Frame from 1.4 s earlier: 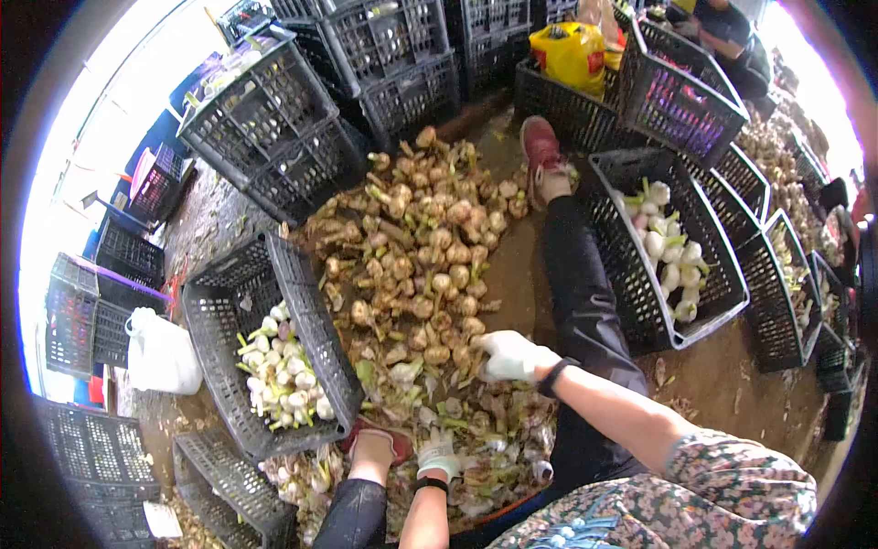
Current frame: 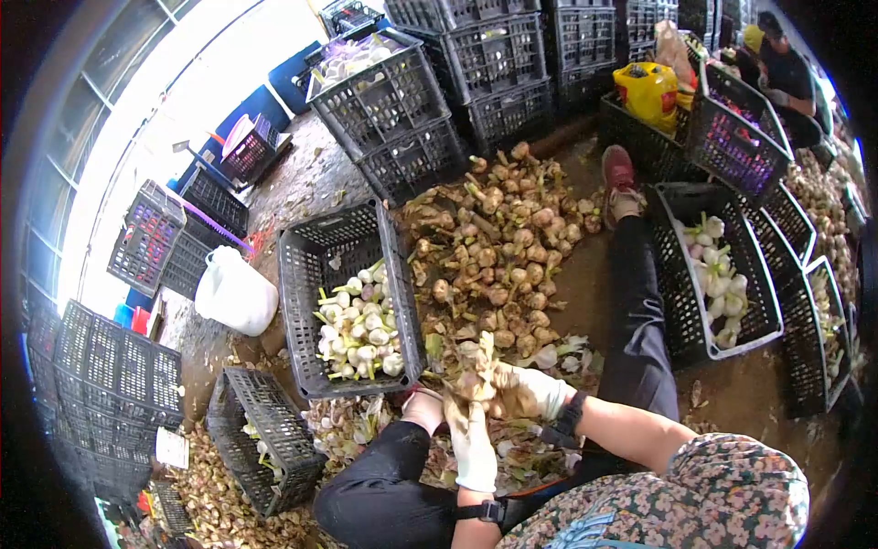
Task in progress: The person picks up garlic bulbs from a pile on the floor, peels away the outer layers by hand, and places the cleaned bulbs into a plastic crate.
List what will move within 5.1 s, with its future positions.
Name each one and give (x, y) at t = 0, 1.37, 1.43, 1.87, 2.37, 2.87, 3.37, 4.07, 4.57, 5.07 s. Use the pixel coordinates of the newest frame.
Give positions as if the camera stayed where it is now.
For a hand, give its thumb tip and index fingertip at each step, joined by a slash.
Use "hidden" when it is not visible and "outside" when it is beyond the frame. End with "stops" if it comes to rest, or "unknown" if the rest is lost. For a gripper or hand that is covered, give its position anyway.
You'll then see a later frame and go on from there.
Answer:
large garlic bulb with green stem: (473, 386) (515, 423) (511, 422) (514, 425) (492, 456) (506, 450) (486, 445) (496, 429) (494, 423) (501, 426)
left hand: (479, 407)/(457, 394) (529, 429)/(490, 414) (527, 433)/(488, 417) (522, 427)/(493, 401) (508, 463)/(477, 425) (522, 445)/(486, 416) (490, 443)/(475, 433) (509, 432)/(488, 421) (498, 429)/(486, 416) (483, 438)/(472, 418)
right hand: (491, 375)/(474, 369) (538, 416)/(530, 401) (546, 413)/(532, 401) (556, 417)/(543, 407) (557, 377)/(550, 365) (532, 453)/(491, 403) (535, 415)/(526, 359) (530, 428)/(520, 377) (521, 420)/(519, 365) (528, 413)/(522, 365)

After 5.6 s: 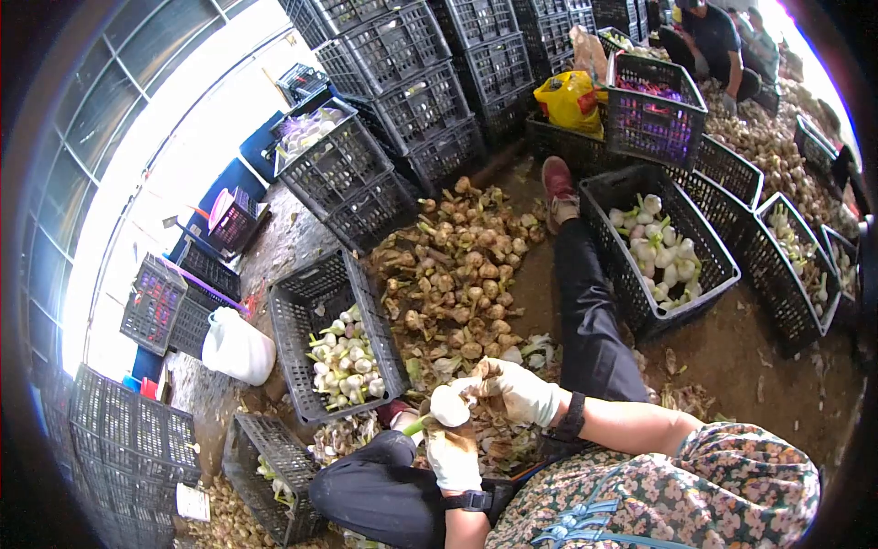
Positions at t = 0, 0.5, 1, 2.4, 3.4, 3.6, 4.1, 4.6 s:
large garlic bulb with green stem: (447, 406) (448, 406) (428, 398) hidden hidden hidden hidden hidden
left hand: (429, 418)/(434, 398) (430, 418)/(434, 406) (426, 400)/(427, 397) (438, 404)/(430, 398) (472, 405)/(442, 392) (478, 407)/(446, 390) (470, 404)/(438, 388) (469, 408)/(437, 392)
right hand: (471, 389)/(473, 383) (474, 406)/(469, 395) (495, 416)/(485, 406) (517, 368)/(515, 364) (456, 398)/(449, 391) (453, 396)/(452, 392) (455, 394)/(457, 391) (452, 397)/(445, 391)

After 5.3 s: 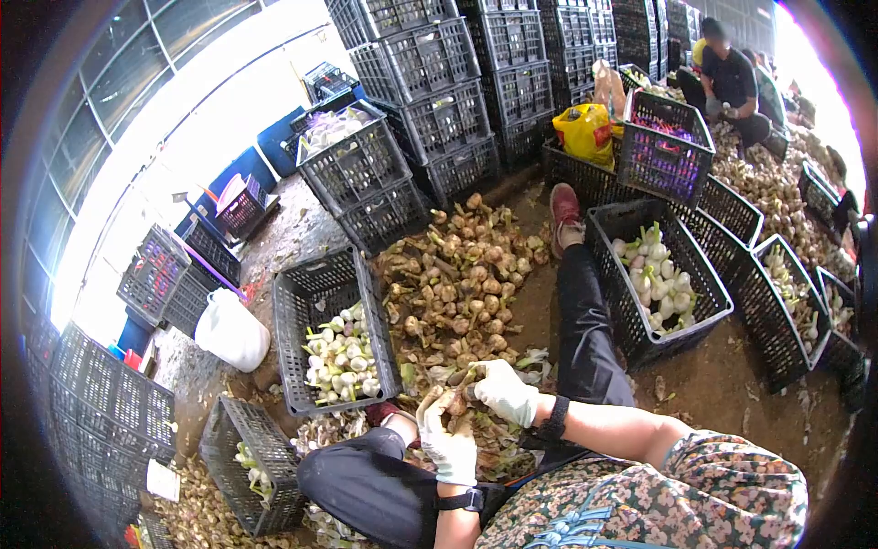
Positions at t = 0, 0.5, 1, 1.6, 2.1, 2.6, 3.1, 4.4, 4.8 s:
left hand: (465, 414)/(450, 398) (464, 412)/(438, 399) (457, 417)/(451, 398) (460, 407)/(436, 396) (456, 408)/(435, 397) (459, 408)/(429, 391) (468, 409)/(431, 400) (451, 400)/(441, 387) (467, 401)/(459, 397)
right hand: (466, 394)/(457, 387) (460, 398)/(453, 384) (473, 391)/(460, 372) (464, 393)/(451, 364) (456, 384)/(450, 373) (458, 382)/(448, 376) (450, 403)/(448, 399) (477, 388)/(458, 369) (476, 400)/(463, 379)

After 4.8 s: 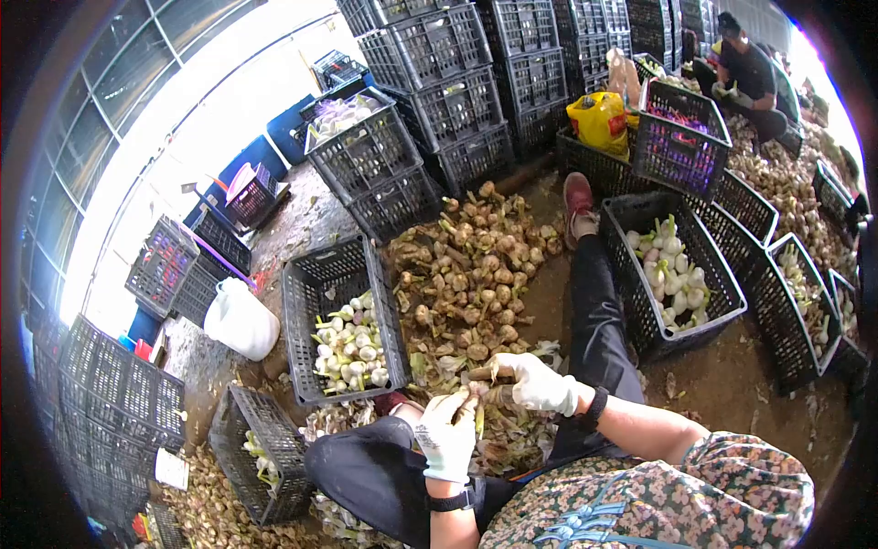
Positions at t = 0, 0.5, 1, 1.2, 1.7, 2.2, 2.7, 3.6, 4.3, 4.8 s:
small garlic bulb: (477, 393) (480, 388) (482, 391) (482, 393) (479, 393) (478, 391) (474, 394) (468, 395) (461, 399) (458, 397)
left hand: (474, 397)/(467, 392) (457, 398)/(451, 392) (456, 400)/(451, 395) (476, 406)/(465, 395) (474, 401)/(466, 400) (451, 398)/(449, 400) (466, 409)/(461, 407) (458, 407)/(463, 412) (455, 409)/(451, 410) (454, 406)/(447, 405)

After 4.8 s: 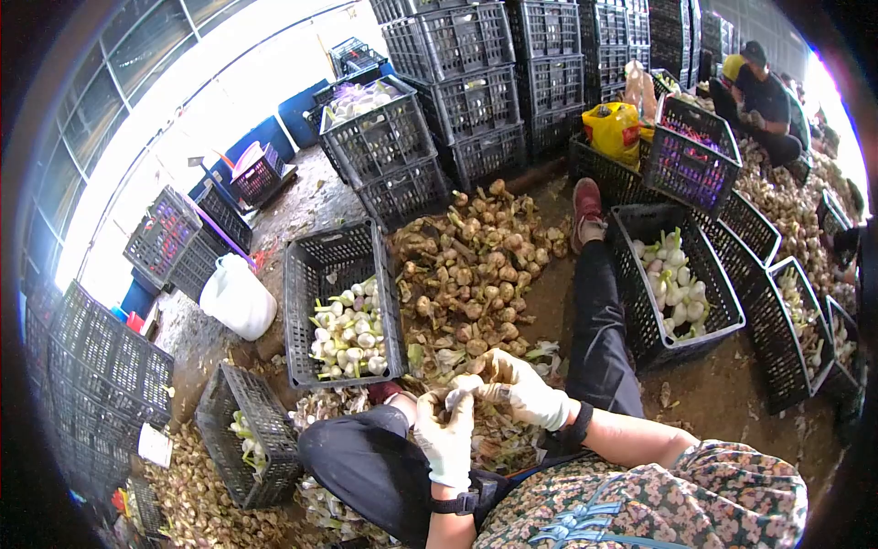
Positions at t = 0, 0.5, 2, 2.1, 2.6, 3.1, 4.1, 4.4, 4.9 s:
small garlic bulb: (465, 387) (466, 387) (470, 374) (468, 376) (497, 346) (477, 382) (479, 393) (471, 392) (471, 385)
left hand: (460, 396)/(453, 395) (459, 400)/(453, 404) (446, 401)/(446, 392) (446, 402)/(445, 394) (517, 454)/(528, 441) (470, 403)/(461, 388) (453, 391)/(446, 375) (483, 404)/(465, 377) (469, 405)/(456, 397)
right hand: (477, 390)/(478, 374) (478, 391)/(477, 374) (490, 375)/(466, 371) (487, 378)/(464, 371) (502, 341)/(489, 332) (479, 391)/(462, 362) (496, 396)/(470, 378) (487, 398)/(476, 373) (494, 381)/(473, 373)

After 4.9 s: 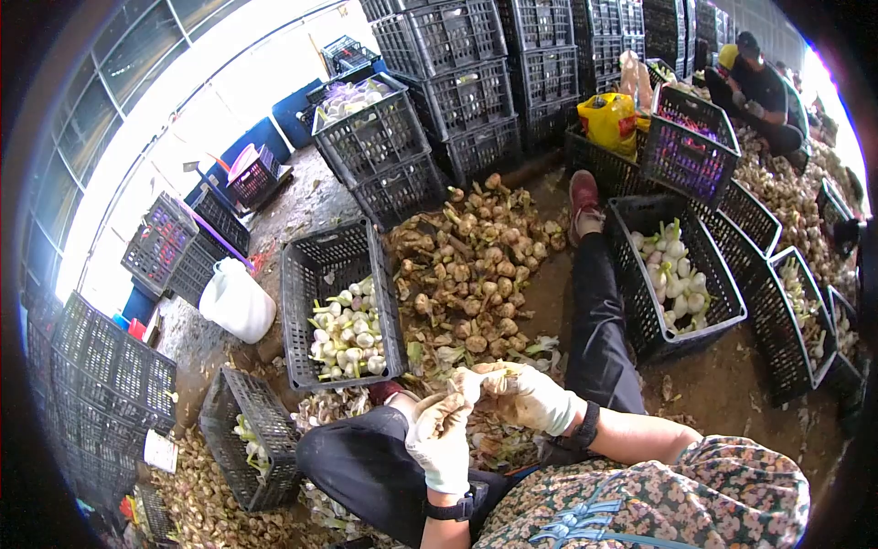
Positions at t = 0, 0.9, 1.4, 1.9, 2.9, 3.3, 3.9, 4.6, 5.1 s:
small garlic bulb: (466, 386) (463, 385) (429, 399) (358, 323) hidden hidden hidden hidden hidden
garlic bulb with pale stem: hidden hidden hidden (499, 340) (442, 396) (451, 396) (448, 410) (450, 409) (429, 391)
left hand: (465, 406)/(451, 398) (444, 398)/(435, 390) (431, 400)/(416, 385) (354, 361)/(381, 345) (467, 404)/(423, 383) (446, 405)/(448, 392) (462, 411)/(430, 385) (472, 415)/(419, 381) (421, 396)/(417, 383)
right hand: (490, 381)/(469, 373) (508, 389)/(477, 384) (513, 389)/(491, 388) (511, 346)/(506, 333) (455, 391)/(444, 382) (495, 390)/(463, 378) (484, 362)/(477, 367) (465, 396)/(428, 350) (488, 361)/(479, 323)

